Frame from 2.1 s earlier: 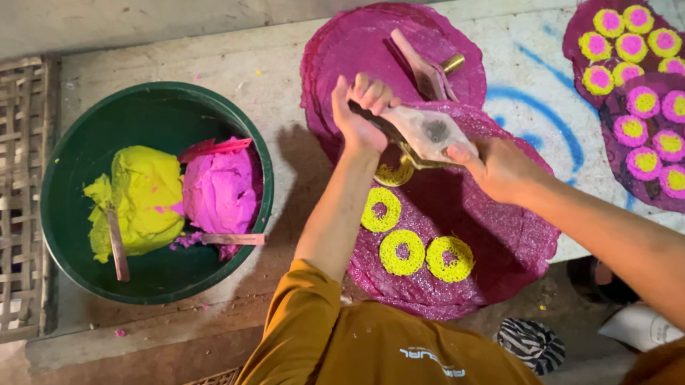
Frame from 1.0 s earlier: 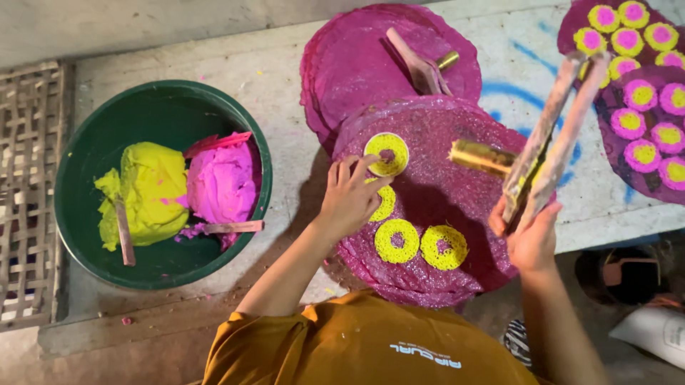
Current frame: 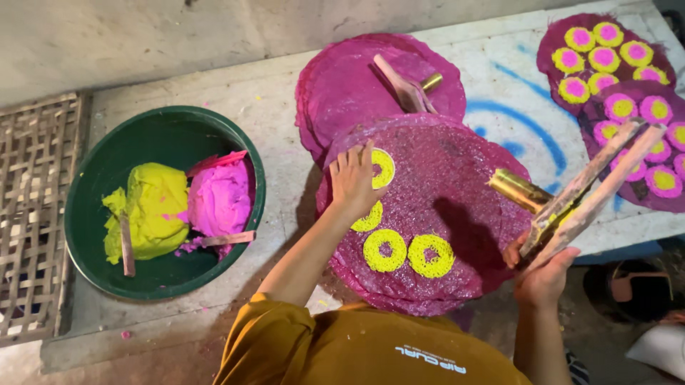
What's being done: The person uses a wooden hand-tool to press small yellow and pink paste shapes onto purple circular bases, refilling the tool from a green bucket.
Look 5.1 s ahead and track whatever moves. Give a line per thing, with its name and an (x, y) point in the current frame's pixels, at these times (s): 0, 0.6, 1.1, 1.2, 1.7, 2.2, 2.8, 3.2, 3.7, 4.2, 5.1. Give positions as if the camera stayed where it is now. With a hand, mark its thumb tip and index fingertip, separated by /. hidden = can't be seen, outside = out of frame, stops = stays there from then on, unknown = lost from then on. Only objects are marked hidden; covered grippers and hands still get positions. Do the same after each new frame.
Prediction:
wooden hand press with brass nozzle and yellow paste: (567, 214) (586, 213) (369, 347) (330, 365) (150, 332) (64, 229) (117, 208) (111, 209) (69, 234) (121, 252) (56, 237)
thin white ring mold: (374, 169) (393, 163) (411, 156) stops
wooden spatula stick with yellow paste: (126, 244) (126, 244) (126, 244) (126, 244) (126, 244) (162, 237) (174, 189) (158, 220) (146, 216) (111, 267) (59, 241)
left hand: (388, 190)/(367, 139) (474, 191)/(471, 110) (358, 341)/(379, 315) (318, 345)/(335, 321) (119, 372)/(149, 335) (111, 239)/(97, 231) (146, 213)/(136, 207) (144, 212)/(134, 207) (98, 237)/(43, 211) (143, 265)/(119, 230) (72, 237)/(31, 222)
right hand: (586, 255)/(526, 246) (577, 263)/(537, 252) (421, 380)/(409, 306) outside/(370, 345) (267, 263)/(244, 248) (159, 235)/(187, 220) (170, 173)/(179, 168) (184, 226)/(178, 215) (185, 211)/(181, 206) (139, 271)/(128, 262) (104, 264)/(52, 238)

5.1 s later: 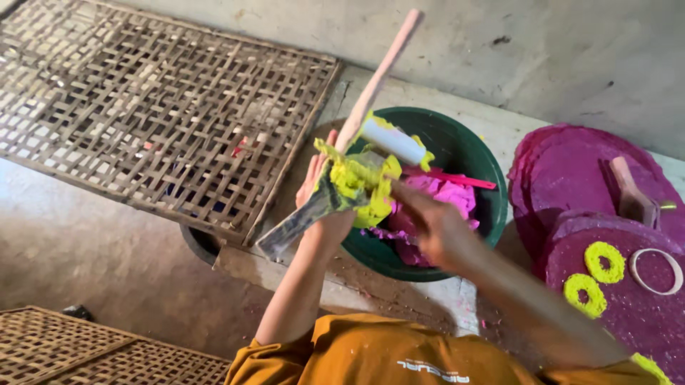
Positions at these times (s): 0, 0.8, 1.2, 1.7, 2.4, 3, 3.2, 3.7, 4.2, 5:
wooden hand press with brass nozzle and yellow paste: (342, 171) (293, 135) (448, 227) (522, 348) (657, 376) outside outside (684, 374) (632, 337) (612, 288)
thin white ring mold: (656, 271) (656, 271) (656, 271) (656, 271) (656, 271) (656, 271) (656, 271) (562, 285) (576, 286) (576, 286)
wooden spatula stick with yellow paste: (380, 182) (391, 196) (348, 195) stops
glittery purple round mat stack: (632, 299) (632, 299) (632, 299) (632, 299) (632, 299) (573, 329) (576, 330) (615, 312) stops
left hand: (350, 178)/(339, 151) (315, 153)/(309, 138) (418, 274)/(434, 245) (500, 351)/(497, 327) (620, 283)/(639, 275) (515, 236)/(514, 233) (489, 284)/(465, 270) (534, 311)/(550, 302) (586, 223)/(646, 233) (541, 202)/(560, 212)
right hand: (399, 219)/(386, 178) (402, 217)/(395, 210) (497, 210)/(482, 164) outside/(594, 384) outside outside outside outside/(630, 383) (681, 378)/(603, 379) (650, 314)/(638, 362)

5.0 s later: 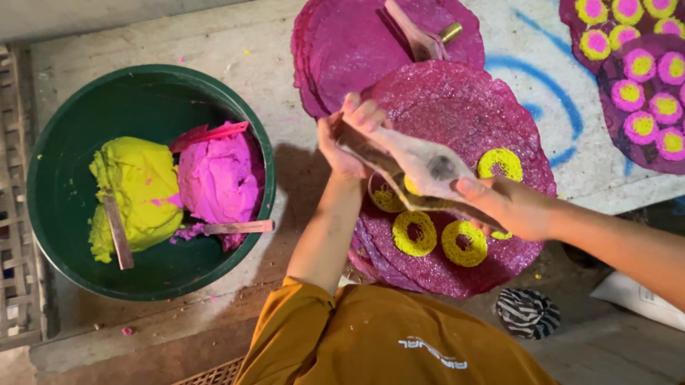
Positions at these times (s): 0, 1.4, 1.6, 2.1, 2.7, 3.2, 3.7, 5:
wooden hand press with brass nozzle and yellow paste: (426, 174) (592, 189) (597, 194) (552, 167) (593, 168) (463, 194) (558, 147) (430, 166)
thin white ring mold: (390, 190) (401, 178) (407, 137) (408, 139) (408, 139) (402, 156) (396, 173) (396, 194)
yellow paste ring: (389, 194) (389, 194) (389, 194) (399, 188) (198, 181) hidden hidden hidden
left hand: (323, 116)/(346, 116) (404, 207)/(398, 137) (407, 167)/(403, 98) (386, 205)/(395, 163) (191, 200)/(187, 171) (376, 115)/(452, 90) (389, 201)/(390, 195) (326, 112)/(352, 128)
right hand: (465, 184)/(477, 225) (653, 247)/(550, 211) (656, 253)/(554, 217) (617, 221)/(529, 201) (638, 229)/(559, 192) (531, 198)/(474, 210) (618, 188)/(528, 189) (459, 172)/(464, 184)

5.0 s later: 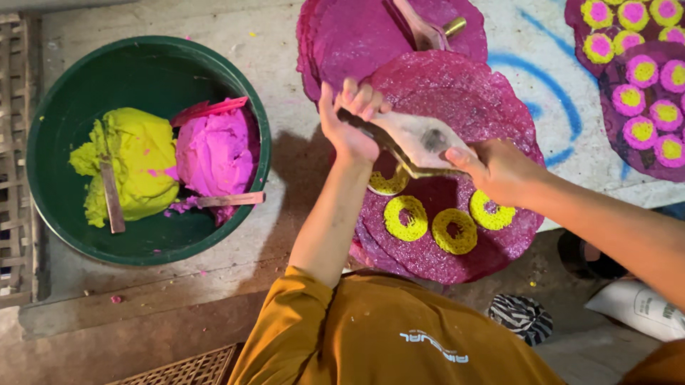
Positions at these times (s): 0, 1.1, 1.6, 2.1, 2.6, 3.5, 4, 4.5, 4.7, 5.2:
wooden hand press with brass nozzle and yellow paste: (421, 144) (565, 184) (620, 230) (610, 238) (379, 375) (86, 302) (56, 185) (86, 185) (84, 183) (0, 212)
thin white ring mold: (387, 173) (398, 180) (455, 178) (464, 195) (425, 236) stops
wooden spatula stick with yellow paste: (111, 196) (111, 196) (111, 196) (111, 196) (111, 196) (111, 196) (213, 173) (185, 156) (172, 175) (195, 172)
left hand: (321, 84)/(346, 102) (396, 208)/(397, 141) (441, 206)/(459, 136) (463, 201)/(469, 142) (364, 339)/(383, 310) (77, 349)/(124, 301) (103, 201)/(88, 195) (124, 188)/(113, 182) (126, 185)/(115, 179) (29, 212)/outside
right hand: (448, 152)/(455, 168) (607, 230)/(530, 216) (638, 275)/(569, 248) (618, 283)/(564, 260) outside/(422, 348) (141, 180)/(109, 195) (177, 180)/(169, 168) (147, 158)/(148, 161) (148, 182)/(146, 186) (191, 195)/(175, 183)

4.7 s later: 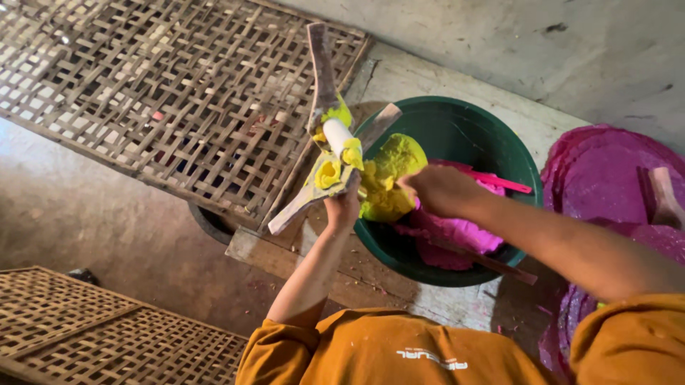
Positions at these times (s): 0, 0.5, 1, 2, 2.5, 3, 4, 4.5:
wooden hand press with brass nozzle and yellow paste: (333, 156) (347, 159) (400, 181) (359, 160) (371, 138) (387, 168) (377, 190) (331, 150)
wooden spatula stick with yellow paste: (409, 192) (470, 212) (454, 198) (422, 169) (420, 180) (429, 187) (423, 212) (375, 204)
left hand: (356, 175)/(351, 166) (356, 168)/(333, 136) (399, 215)/(404, 162) (370, 177)/(354, 133) (377, 169)/(373, 137) (382, 188)/(378, 135) (371, 203)/(371, 167) (337, 167)/(324, 138)
right hand: (412, 191)/(400, 191) (481, 228)/(462, 211) (450, 216)/(440, 202) (458, 206)/(442, 180) (437, 205)/(430, 178) (441, 200)/(435, 195) (428, 227)/(425, 220) (399, 228)/(389, 207)

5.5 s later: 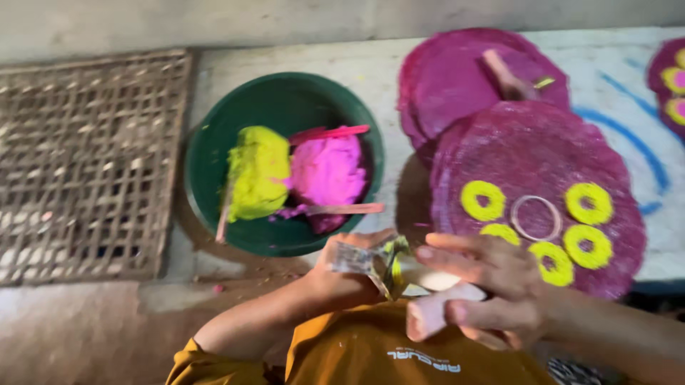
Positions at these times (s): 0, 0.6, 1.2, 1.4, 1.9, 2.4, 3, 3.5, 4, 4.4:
wooden hand press with brass nozzle and yellow paste: (407, 276) (533, 260) (683, 262) outside outside (618, 247) (542, 173) (544, 171) (530, 175) (635, 170)
thin white ring mold: (535, 218) (535, 218) (535, 218) (535, 218) (515, 202) (494, 205) stops
glittery purple round mat stack: (537, 200) (537, 200) (506, 204) (510, 208) (522, 200) stops
left hand: (402, 278)/(397, 257) (515, 283)/(535, 239) (425, 236)/(424, 205) (423, 192)/(431, 163) (490, 211)/(498, 192) (545, 189)/(583, 147) (444, 133)/(458, 126) (449, 132)/(464, 130) (444, 124)/(457, 126) (531, 202)/(500, 162)
right hand: (455, 302)/(455, 295) (601, 333)/(537, 282) (644, 321)/(629, 268) (663, 328)/(647, 277) (682, 302)/(656, 260) (668, 248)/(597, 275) (588, 178)/(561, 198) (586, 178)/(592, 214) (566, 185)/(574, 223) outside/(635, 210)

